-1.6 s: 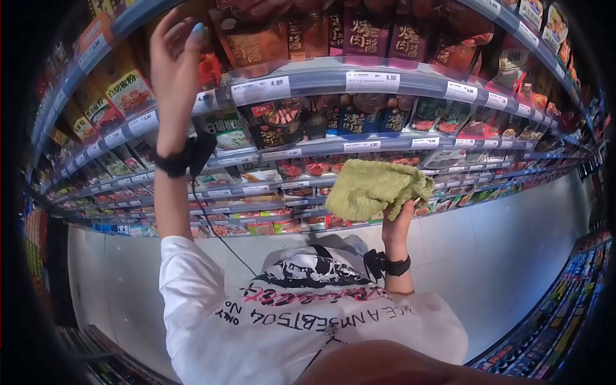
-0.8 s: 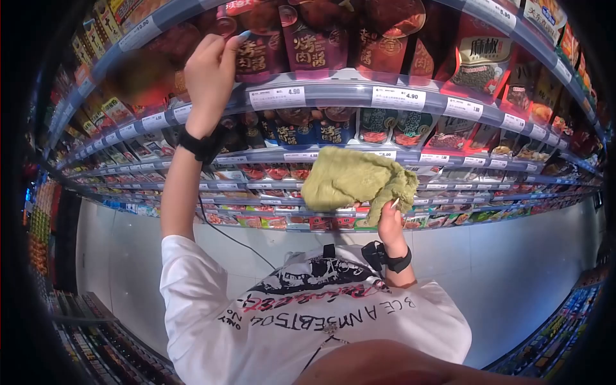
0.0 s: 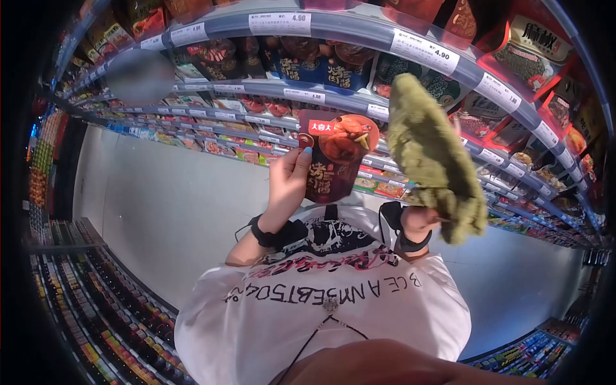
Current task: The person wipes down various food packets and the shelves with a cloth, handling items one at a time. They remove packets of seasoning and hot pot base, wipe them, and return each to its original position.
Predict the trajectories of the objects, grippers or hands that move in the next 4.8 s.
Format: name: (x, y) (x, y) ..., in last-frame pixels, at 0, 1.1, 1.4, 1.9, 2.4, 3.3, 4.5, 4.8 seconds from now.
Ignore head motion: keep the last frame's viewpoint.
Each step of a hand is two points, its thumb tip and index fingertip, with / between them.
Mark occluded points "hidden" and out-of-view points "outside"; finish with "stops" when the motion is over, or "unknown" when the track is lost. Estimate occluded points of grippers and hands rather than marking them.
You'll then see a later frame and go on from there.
green cloth: (435, 159) (341, 193) (342, 178) (337, 186) (459, 78) (431, 135) (354, 190) (361, 196)
purple barbecue sauce pouch: (335, 154) (315, 131) outside outside outside stops
red barbecue sauce pouch: (414, 13) (414, 13) (414, 13) (414, 13) (414, 13) (348, 75) (381, 114) (369, 114)
left hand: (308, 149)/(313, 164) (283, 122)/(280, 118) outside outside outside (360, 115)/(388, 88) (359, 106)/(363, 106) (374, 128)/(372, 108)
right hand: (425, 193)/(438, 149) (346, 184)/(345, 176) (352, 179)/(351, 171) (345, 197)/(346, 182) (469, 80)/(472, 66) (437, 69)/(438, 60) (376, 167)/(371, 148) (375, 180)/(378, 159)

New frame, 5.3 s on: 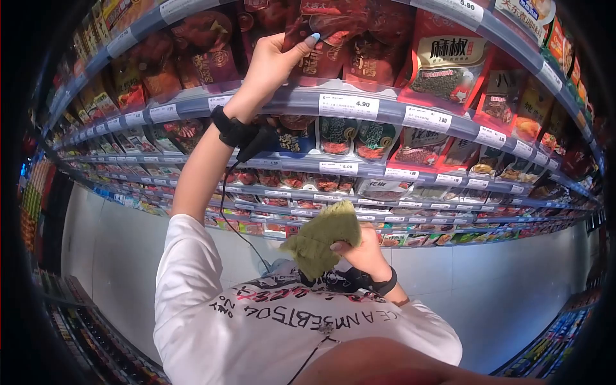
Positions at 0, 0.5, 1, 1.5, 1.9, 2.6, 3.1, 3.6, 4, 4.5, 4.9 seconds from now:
green cloth: (322, 239) (319, 242) (338, 227) (378, 215) (346, 213) (369, 273) (328, 246) (332, 241) (346, 255) (370, 214) (371, 178)
red barbecue sauce pouch: (325, 38) (336, 38) (350, 44) (350, 44) (350, 44) hidden hidden hidden hidden hidden hidden
red packet of green peppercorns: (448, 64) (448, 64) (448, 64) (448, 64) (448, 64) (439, 84) (462, 127) (370, 196) (350, 193) (333, 190) (324, 191)
left hand: (310, 41)/(309, 50) (309, 34)/(319, 40) (307, 31)/(292, 3) (368, 137)/(373, 97) (333, 214)/(348, 207) (411, 347)/(417, 350) (302, 201)/(309, 200) (349, 211)/(351, 204) (332, 206)/(337, 202) (311, 207)/(327, 203) (296, 214)/(311, 216)
right hand: (329, 243)/(331, 231) (329, 242)/(326, 231) (353, 216)/(346, 217) (406, 229)/(387, 203) (447, 127)/(451, 119) (480, 75)/(477, 87) (507, 142)/(496, 127) (407, 215)/(398, 208) (366, 241)/(360, 236) (362, 242)/(392, 217) (356, 203)/(368, 179)

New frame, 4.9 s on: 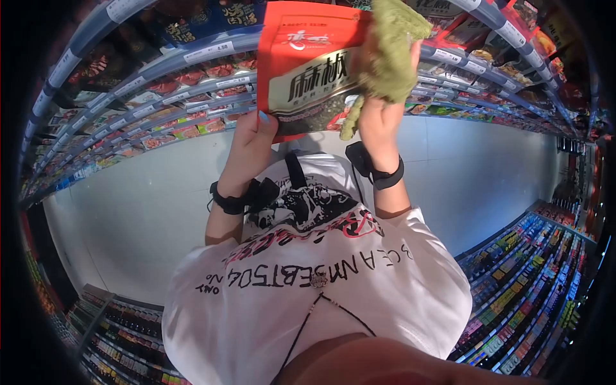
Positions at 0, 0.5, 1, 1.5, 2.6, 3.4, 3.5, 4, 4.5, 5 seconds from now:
green cloth: (390, 53) (361, 163) (466, 107) (446, 146) (542, 118) (520, 8) (543, 20) (531, 104) (414, 107) (412, 124)
red packet of green peppercorns: (313, 72) (325, 82) (432, 77) (435, 68) hidden hidden hidden hidden hidden hidden
left hand: (274, 112)/(294, 108) (288, 106)/(292, 105) (423, 106)/(405, 101) (440, 114)/(431, 95) unknown
right hand: (369, 87)/(384, 53) (368, 106)/(337, 105) (478, 109)/(453, 93) (451, 141)/(467, 127) (548, 127)/(545, 102) (541, 5)/outside (556, 24)/(544, 6) (535, 108)/(534, 98) (565, 49)/(557, 48) (574, 53)/(566, 48)

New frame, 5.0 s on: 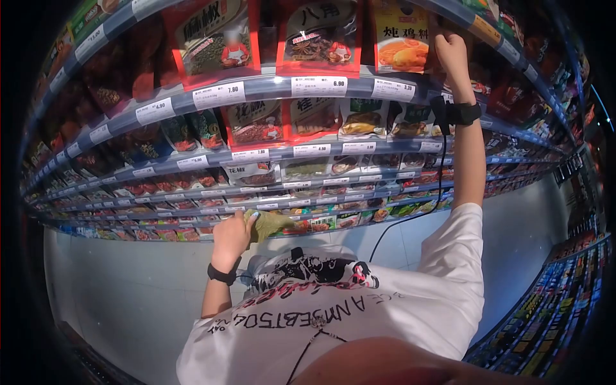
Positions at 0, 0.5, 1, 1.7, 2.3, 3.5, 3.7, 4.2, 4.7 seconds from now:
green cloth: (269, 224) (291, 203) (291, 205) (324, 225) (390, 193) (329, 230) (334, 215) (359, 189) (355, 182)
bunch of yellow chicken seasoning packets: (401, 37) (418, 81) (330, 197) (280, 199) (334, 254) (320, 178) (319, 176) (307, 210) (307, 204)
left hand: (254, 218)/(240, 217) (251, 204)/(267, 190) (284, 193)/(308, 192) (243, 207)/(274, 198) (283, 228)/(306, 219) (285, 209)/(293, 200) (284, 215)/(291, 200) (275, 231)/(289, 208) (293, 219)/(295, 202)
right hand: (435, 31)/(431, 40) (452, 82)/(436, 77) (359, 186)/(348, 194) (329, 194)/(305, 208) (438, 188)/(421, 162) (334, 247)/(339, 220) (335, 241)/(341, 218) (348, 192)/(362, 172) (349, 195)/(346, 186)

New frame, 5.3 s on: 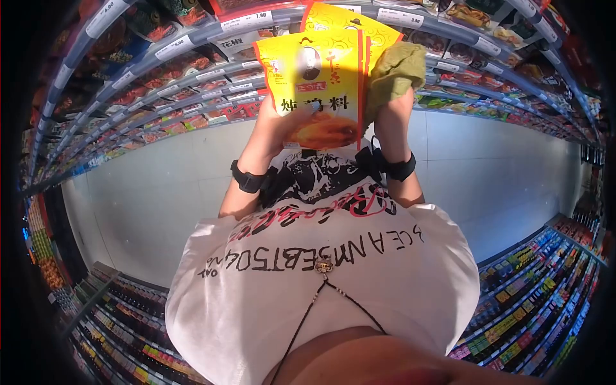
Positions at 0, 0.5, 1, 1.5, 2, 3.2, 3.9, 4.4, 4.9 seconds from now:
green cloth: (395, 77) (386, 80) (345, 88) (367, 78) (412, 70) (405, 66) (380, 86) (430, 74) (459, 60)
bunch of yellow chicken seasoning packets: (320, 87) (309, 84) (304, 64) (324, 60) (330, 65) (335, 70) (303, 47) (346, 45) (324, 40)
left hand: (308, 108)/(308, 84) (304, 104)/(303, 84) (285, 84)/(304, 77) (310, 77)/(321, 65) (300, 69)/(317, 64) (309, 71)/(314, 55) (266, 54)/(276, 44) (332, 80)/(325, 58) (330, 92)/(312, 57)
right hand: (378, 79)/(372, 74) (361, 93)/(366, 80) (338, 113)/(331, 98) (351, 100)/(341, 81) (389, 92)/(385, 74) (382, 86)/(399, 58) (349, 112)/(357, 79) (368, 94)/(390, 70) (416, 61)/(447, 43)

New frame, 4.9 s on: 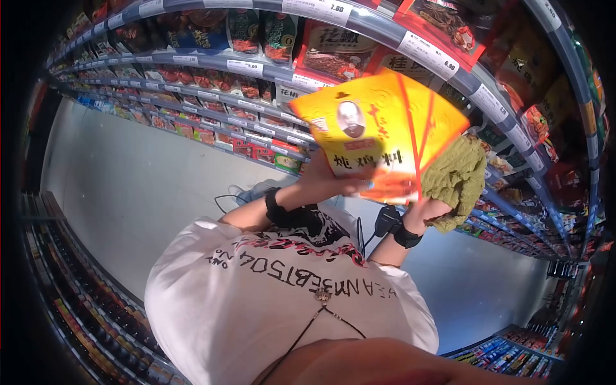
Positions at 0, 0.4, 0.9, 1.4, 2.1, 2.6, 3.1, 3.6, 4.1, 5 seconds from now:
green cloth: (454, 181) (433, 220) (390, 185) (392, 183) (348, 165) (453, 168) (456, 191) (454, 191) (522, 182) (488, 144)
bunch of yellow chicken seasoning packets: (375, 140) (379, 161) (350, 125) (319, 144) (337, 104) (447, 130) (455, 143) (456, 131) (521, 90) (527, 74)
left hand: (364, 177)/(361, 147) (353, 194)/(357, 162) (343, 180)/(345, 159) (307, 131)/(311, 120) (329, 129)/(328, 108) (433, 178)/(436, 135) (440, 176)/(441, 145) (450, 169)/(451, 142) (538, 77)/(527, 80) (532, 86)/(505, 72)
right hand: (425, 175)/(451, 166) (436, 211)/(432, 176) (371, 172)/(390, 145) (376, 203)/(400, 176) (346, 180)/(351, 151) (404, 171)/(431, 160) (425, 182)/(443, 174) (419, 177)/(438, 169) (501, 174)/(521, 172) (481, 146)/(496, 131)

